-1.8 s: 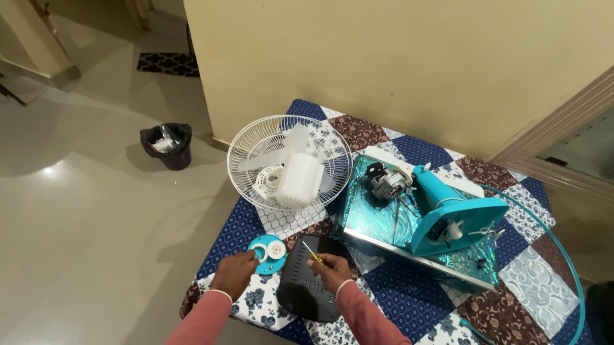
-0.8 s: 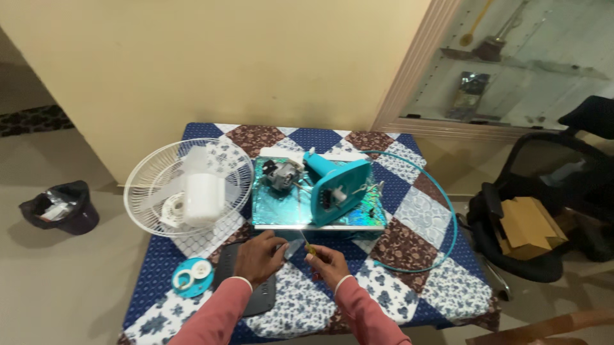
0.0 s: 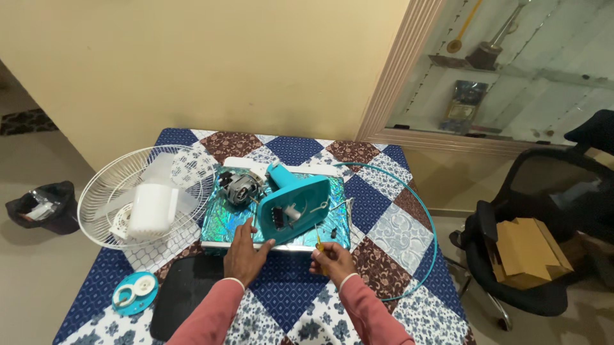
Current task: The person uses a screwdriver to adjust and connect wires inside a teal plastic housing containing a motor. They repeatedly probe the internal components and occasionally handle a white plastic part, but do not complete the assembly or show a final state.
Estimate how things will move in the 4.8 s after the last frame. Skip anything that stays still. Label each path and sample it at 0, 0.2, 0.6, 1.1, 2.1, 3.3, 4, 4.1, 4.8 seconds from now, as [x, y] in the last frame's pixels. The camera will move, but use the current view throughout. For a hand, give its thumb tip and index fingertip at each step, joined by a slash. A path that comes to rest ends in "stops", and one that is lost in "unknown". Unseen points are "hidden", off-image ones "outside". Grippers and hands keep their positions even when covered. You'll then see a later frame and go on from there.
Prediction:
yellow-handled screwdriver: [319, 244] [319, 232] [325, 222] [349, 223] [350, 198] [319, 205] [322, 205] hidden hidden
teal fan housing with motor: [292, 204] [292, 204] [293, 207] [295, 201] [287, 203] [263, 236] [285, 243] [285, 237] [287, 218]
left hand: [271, 242]/[251, 219] [277, 232]/[256, 210] [268, 217]/[261, 214] [256, 191]/[257, 194] [249, 185]/[247, 186] [229, 239]/[230, 228] [236, 251]/[252, 235] [235, 251]/[251, 234] [259, 231]/[261, 229]
right hand: [317, 252]/[317, 248] [316, 240]/[317, 237] [321, 229]/[322, 225] [334, 226]/[342, 222] [326, 200]/[332, 182] [304, 206]/[294, 209] [303, 211]/[302, 221] [314, 198]/[309, 207] [335, 234]/[339, 221]

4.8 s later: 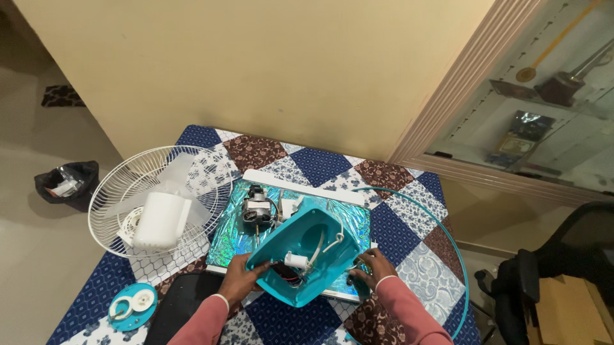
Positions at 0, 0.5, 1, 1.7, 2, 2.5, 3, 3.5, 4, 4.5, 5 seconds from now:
teal fan housing with motor: [302, 252] [301, 257] [283, 252] [292, 245] stops
small black rubber feet: [350, 281] [350, 281] [350, 281] [350, 281] [350, 281] [350, 281] [350, 281] [350, 281] [350, 281] [350, 268] [348, 273]
left hand: [269, 264]/[272, 260] [254, 264]/[266, 250] [233, 246]/[242, 230] [250, 240]/[255, 221] [264, 240]/[259, 225] [261, 247]/[250, 232] [246, 263]/[234, 240] [246, 266]/[241, 251] [260, 277]/[262, 276] [340, 278]/[340, 268] [341, 273]/[346, 268]
right hand: [353, 273]/[360, 258] [363, 267]/[362, 260] [354, 271]/[346, 264] [358, 263]/[356, 259] [367, 275]/[352, 264] [361, 278]/[351, 269] [355, 279]/[350, 266] [357, 278]/[349, 267] [357, 277]/[351, 266] [350, 274]/[348, 261] [352, 277]/[351, 266]

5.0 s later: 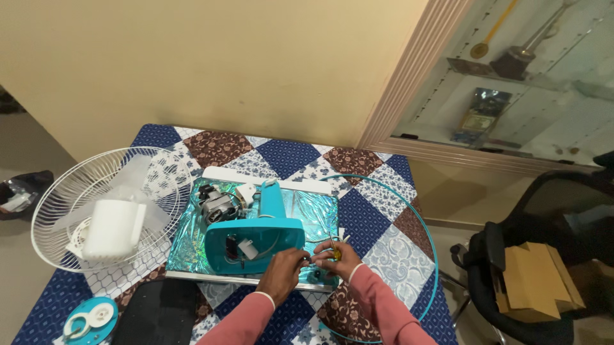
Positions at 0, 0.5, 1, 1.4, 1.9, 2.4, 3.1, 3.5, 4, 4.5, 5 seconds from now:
yellow-handled screwdriver: [337, 253] [331, 254] [326, 256] [322, 257] hidden hidden hidden hidden hidden hidden [331, 238]
left hand: [305, 262]/[310, 256] [298, 263]/[299, 256] [292, 264]/[294, 256] [290, 265]/[291, 258] [287, 270]/[290, 261] [288, 271]/[289, 261] [292, 271]/[293, 261] [292, 265]/[293, 257] [292, 264]/[292, 255] [296, 252]/[296, 243] [301, 249]/[299, 240]
right hand: [319, 263]/[318, 253] [311, 265]/[311, 261] [315, 265]/[309, 260] [314, 264]/[311, 259] [316, 263]/[316, 257] [323, 263]/[328, 263] [324, 268]/[328, 266] [334, 263]/[331, 258] [333, 274]/[332, 260] [339, 255]/[332, 241] [321, 234]/[319, 226]

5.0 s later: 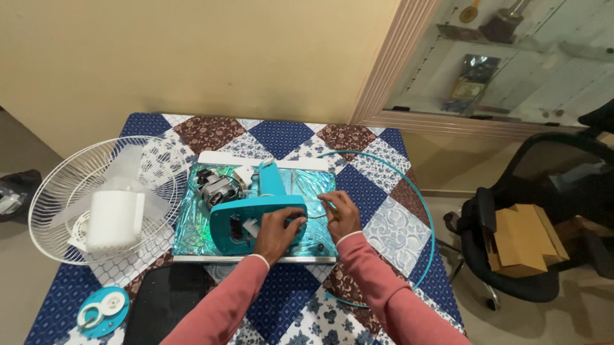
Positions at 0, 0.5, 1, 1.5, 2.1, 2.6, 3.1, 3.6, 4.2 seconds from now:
yellow-handled screwdriver: [332, 207] [339, 213] [340, 215] [339, 218] [341, 215] [340, 214] [339, 214] [340, 234] hidden
left hand: [304, 219]/[302, 212] [306, 216]/[304, 209] [308, 220]/[307, 210] [306, 222]/[309, 213] [305, 226]/[310, 217] [304, 220]/[308, 214] [307, 220]/[311, 217] [307, 227]/[311, 227] [311, 231]/[313, 231]
right hand: [322, 204]/[320, 197] [314, 216]/[312, 212] [314, 223]/[314, 217] [313, 222]/[313, 219] [311, 227]/[314, 218] [315, 225]/[313, 215] [313, 226]/[313, 218] [327, 241]/[324, 235] [321, 245]/[320, 242]

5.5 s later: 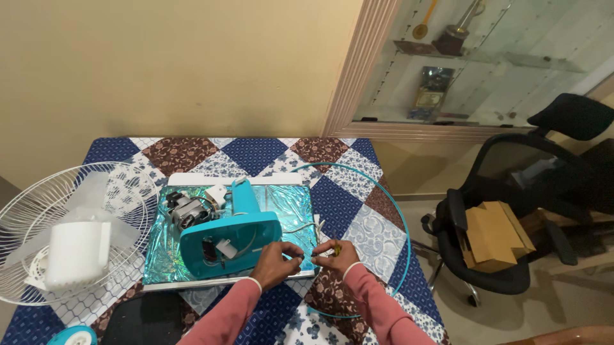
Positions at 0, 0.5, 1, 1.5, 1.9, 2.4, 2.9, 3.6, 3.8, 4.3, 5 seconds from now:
yellow-handled screwdriver: [337, 248] [351, 251] [351, 269] [346, 274] [350, 279] [364, 300] [364, 317] [369, 330] [382, 340] outside [445, 333]
small black rubber feet: hidden [320, 257] [315, 269] [313, 274] [316, 276] [328, 290] [332, 297] [336, 309] [348, 316] [406, 329] hidden
left hand: [299, 259]/[300, 255] [313, 264]/[316, 261] [308, 272]/[311, 266] [305, 280]/[311, 273] [309, 278]/[314, 272] [320, 289]/[327, 285] [327, 295]/[334, 293] [329, 313]/[333, 305] [342, 318]/[347, 307] [396, 326]/[399, 322] [408, 315]/[408, 312]
right hand: [314, 261]/[315, 252] [325, 261]/[324, 252] [325, 272]/[323, 264] [322, 276]/[319, 267] [324, 280]/[322, 269] [336, 293]/[335, 281] [339, 302]/[339, 294] [338, 316]/[342, 312] [353, 322]/[356, 318] [410, 337]/[413, 330] [422, 327]/[416, 322]

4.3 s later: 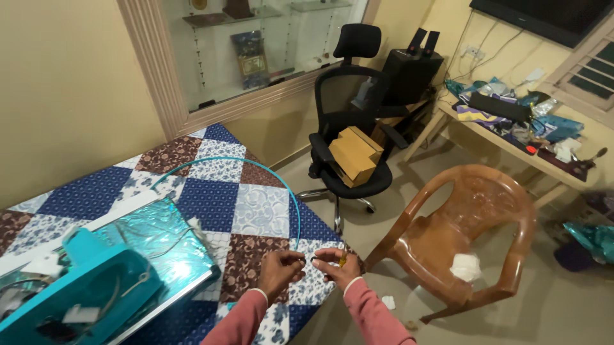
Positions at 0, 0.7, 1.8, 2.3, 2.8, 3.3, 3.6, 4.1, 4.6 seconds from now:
yellow-handled screwdriver: [342, 259] [348, 243] [336, 250] [331, 256] [331, 256] [326, 253] [329, 256] [274, 253] [212, 263]
small black rubber feet: [309, 260] hidden [323, 251] [321, 255] [322, 255] [316, 256] stops
left hand: [301, 263]/[304, 257] [316, 248]/[316, 246] [308, 255]/[310, 251] [311, 257]/[313, 256] [311, 262]/[311, 254] [306, 265]/[309, 262] [298, 267]/[299, 263] [242, 272]/[240, 267] [178, 308]/[177, 304]
right hand: [316, 263]/[317, 257] [330, 250]/[326, 249] [326, 253]/[323, 248] [324, 261]/[320, 253] [325, 262]/[323, 253] [325, 259]/[320, 249] [323, 259]/[319, 252] [258, 259]/[257, 253] [198, 270]/[196, 264]

